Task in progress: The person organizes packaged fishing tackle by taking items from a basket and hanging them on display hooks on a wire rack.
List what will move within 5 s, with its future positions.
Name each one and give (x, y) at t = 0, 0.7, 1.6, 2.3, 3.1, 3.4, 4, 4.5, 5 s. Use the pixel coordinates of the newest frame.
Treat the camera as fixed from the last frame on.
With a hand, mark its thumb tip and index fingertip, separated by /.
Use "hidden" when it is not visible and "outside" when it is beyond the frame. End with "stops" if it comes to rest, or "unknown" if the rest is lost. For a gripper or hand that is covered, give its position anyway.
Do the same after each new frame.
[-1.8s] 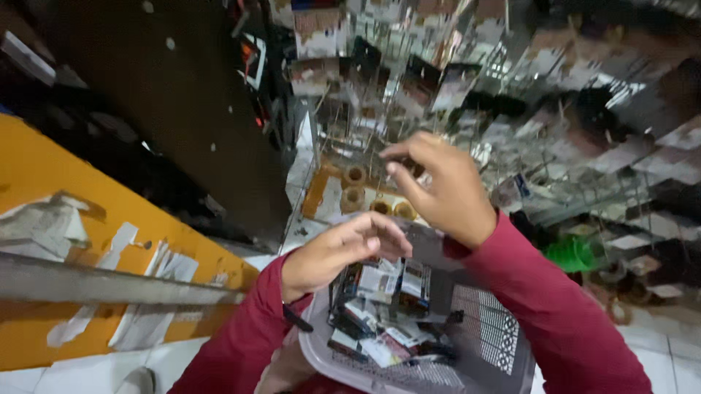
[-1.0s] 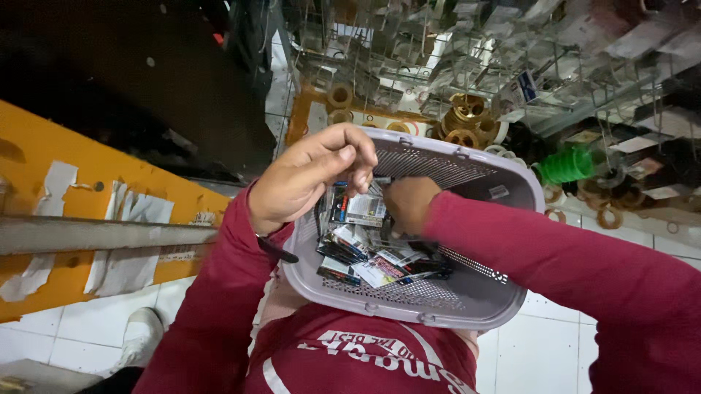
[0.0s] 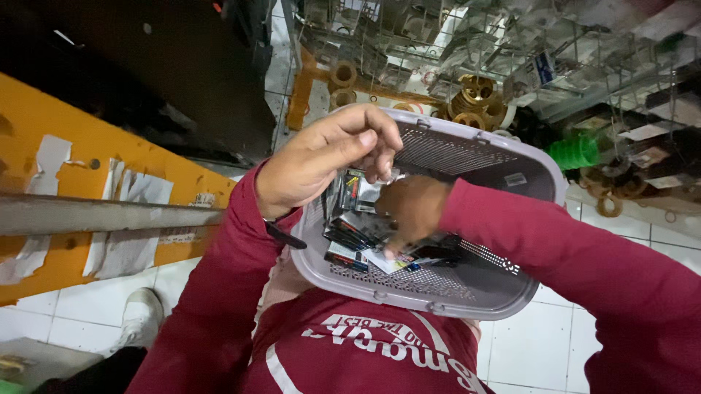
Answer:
SeaBass Wormer size 4 hook packet: hidden hidden (433, 74) (386, 136) (391, 139) (422, 87) outside outside (401, 24)
SeaBass Wormer size 4 hook packet: hidden hidden hidden hidden hidden (375, 149) (379, 117) (391, 128) (399, 134)
SeaBass Chinu size 10 hook packet: hidden hidden (354, 118) (325, 107) (344, 115) (339, 109) (327, 77) (345, 87) (356, 93)
left hand: (373, 141)/(399, 146) (368, 134)/(398, 122) (382, 222)/(399, 118) (407, 149)/(412, 99) (388, 165)/(413, 140) (386, 162)/(395, 144) (390, 121)/(402, 95) (400, 132)/(421, 109) (412, 144)/(435, 120)
right hand: (378, 262)/(391, 226) (406, 195)/(411, 191) (439, 106)/(424, 94) (382, 166)/(372, 163) (390, 162)/(411, 138) (425, 111)/(435, 90) outside outside (415, 44)/(399, 14)

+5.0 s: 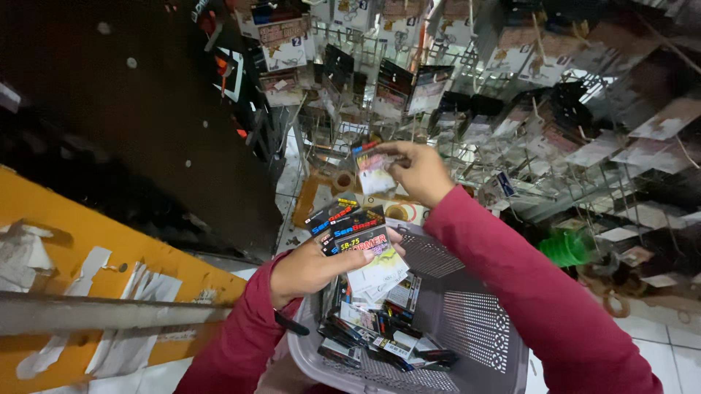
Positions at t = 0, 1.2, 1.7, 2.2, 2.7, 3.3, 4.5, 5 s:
SeaBass Wormer size 4 hook packet: (375, 166) (383, 104) (382, 94) (382, 94) (382, 94) hidden hidden hidden
SeaBass Wormer size 4 hook packet: (370, 250) (363, 243) (356, 240) (356, 219) (407, 127) (380, 107) (387, 90) (387, 90)
SeaBass Wormer size 4 hook packet: hidden hidden hidden hidden (361, 236) (364, 234) (362, 252) (383, 181)
SeaBass Wormer size 4 hook packet: hidden hidden hidden hidden hidden hidden (345, 280) (359, 255)
SeaBass Chinu size 10 hook packet: (336, 219) (331, 213) (317, 212) (312, 213) (322, 203) (324, 199) (317, 218) (320, 217)
left hand: (379, 258)/(398, 239) (375, 252)/(395, 231) (373, 249)/(379, 221) (350, 224)/(361, 205) (354, 233)/(361, 216) (354, 232)/(364, 218) (363, 250)/(368, 221) (375, 259)/(382, 224)
right hand: (391, 174)/(378, 153) (392, 146)/(401, 106) (376, 181)/(366, 173) (358, 227)/(360, 195) (417, 128)/(432, 112) (391, 136)/(388, 106) (370, 257)/(363, 215) (385, 173)/(396, 141)

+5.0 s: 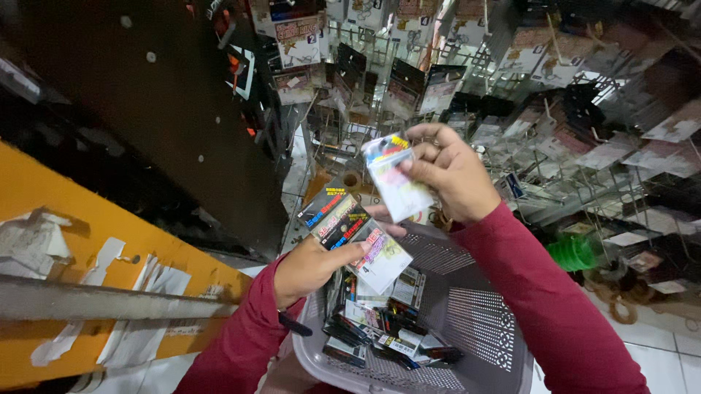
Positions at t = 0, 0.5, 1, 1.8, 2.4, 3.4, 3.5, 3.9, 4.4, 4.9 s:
SeaBass Wormer size 4 hook packet: (396, 177) (410, 125) (392, 110) (398, 92) (398, 92) hidden hidden hidden hidden hidden
SeaBass Wormer size 4 hook packet: (371, 251) (372, 248) (371, 246) (373, 250) (372, 231) (396, 104) (397, 106) (402, 93) stops
SeaBass Chinu size 10 hook packet: (333, 212) (336, 208) (335, 207) (331, 212) (338, 224) (350, 219) (349, 219) (350, 220) (349, 229) (367, 180)
left hand: (387, 255)/(394, 221) (378, 249)/(398, 213) (372, 248)/(396, 213) (376, 245)/(395, 216) (338, 211)/(377, 224) (328, 196)/(393, 220) (325, 195)/(391, 220) (306, 197)/(394, 230) (311, 207)/(386, 242) (369, 240)/(401, 231)
right hand: (398, 170)/(409, 138) (419, 139)/(416, 109) (408, 139)/(407, 95) (399, 161)/(388, 144) (385, 208)/(390, 202) (417, 109)/(414, 85) (417, 107)/(414, 84) (407, 120)/(402, 103) (357, 224)/(352, 213) (381, 177)/(373, 165)

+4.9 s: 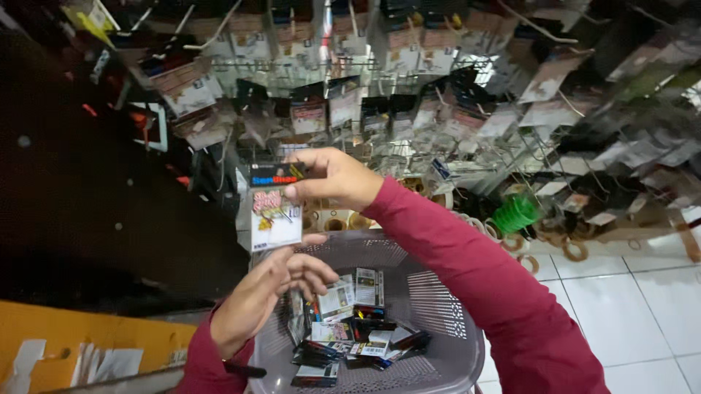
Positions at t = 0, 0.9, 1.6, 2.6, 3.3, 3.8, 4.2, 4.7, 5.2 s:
SeaBass Chinu size 10 hook packet: (276, 206) (366, 148) (579, 131) (608, 68) (568, 51) hidden hidden hidden hidden
left hand: (285, 264)/(325, 244) (300, 274)/(321, 257) (278, 269)/(300, 254) unknown
right hand: (288, 199)/(278, 190) (383, 139)/(381, 145) (605, 120)/(605, 114) (622, 71)/(636, 45) (586, 54)/(595, 21) (590, 93)/(595, 72) (362, 307)/(365, 294) (354, 294)/(353, 294) (359, 328)/(349, 312)

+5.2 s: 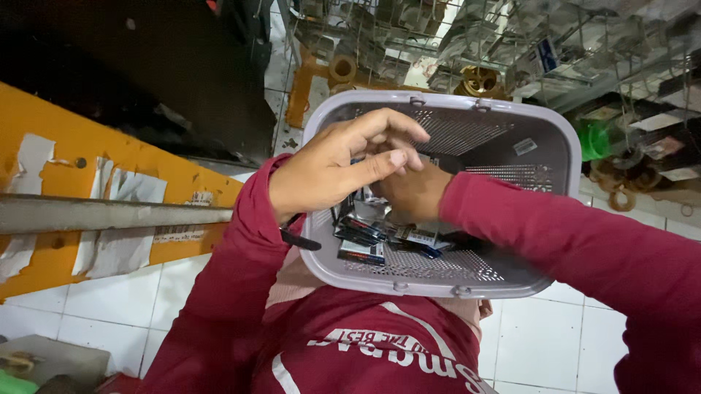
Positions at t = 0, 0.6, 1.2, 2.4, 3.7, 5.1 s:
SeaBass Wormer size 10 hook packet: hidden hidden hidden (401, 168) (402, 115) outside
SeaBass Wormer size 10 hook packet: hidden hidden hidden (361, 99) (341, 104) (330, 120)
left hand: (404, 161)/(423, 146) (402, 164)/(423, 151) (397, 159)/(419, 132) (320, 101)/(399, 109) (380, 126)/(394, 111) (342, 132)/(357, 116)
right hand: (392, 217)/(385, 199) (387, 222)/(388, 206) (386, 200)/(392, 190) (428, 183)/(411, 184) (416, 127)/(423, 114) outside

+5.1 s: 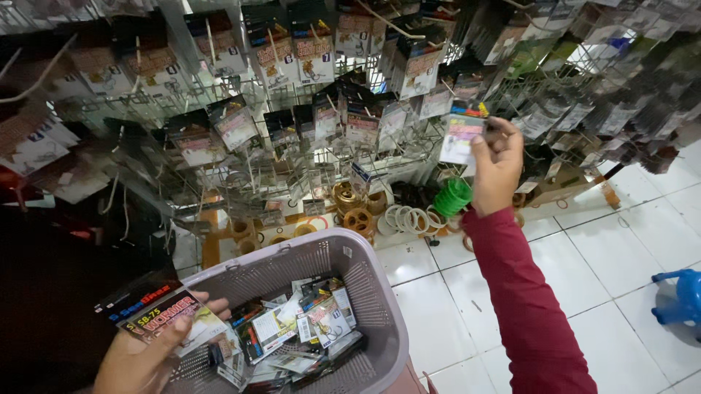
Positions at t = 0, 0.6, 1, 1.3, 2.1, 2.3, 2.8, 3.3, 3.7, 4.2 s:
SeaBass Wormer size 10 hook packet: (463, 134) (453, 125) (436, 111) (442, 101) stops
SeaBass Wormer size 10 hook packet: (175, 317) (178, 319) (182, 312) (180, 317) (187, 316) (190, 318) (220, 287) (249, 264) (398, 183) (460, 131)
left hand: (187, 323)/(206, 298) (196, 324)/(213, 299) (203, 319)/(219, 293) (211, 324)/(220, 291) (215, 321)/(222, 302) (214, 319)/(224, 310) (179, 320)/(216, 308) (178, 324)/(217, 308) (168, 325)/(208, 299) (172, 319)/(206, 297)
right hand: (477, 146)/(490, 128) (467, 133)/(472, 119) (442, 127)/(442, 100) (422, 151)/(432, 123) (212, 324)/(220, 299) (215, 320)/(227, 299) (243, 283)/(254, 269) (268, 260)/(277, 243) (416, 183)/(437, 153) (478, 135)/(488, 118)

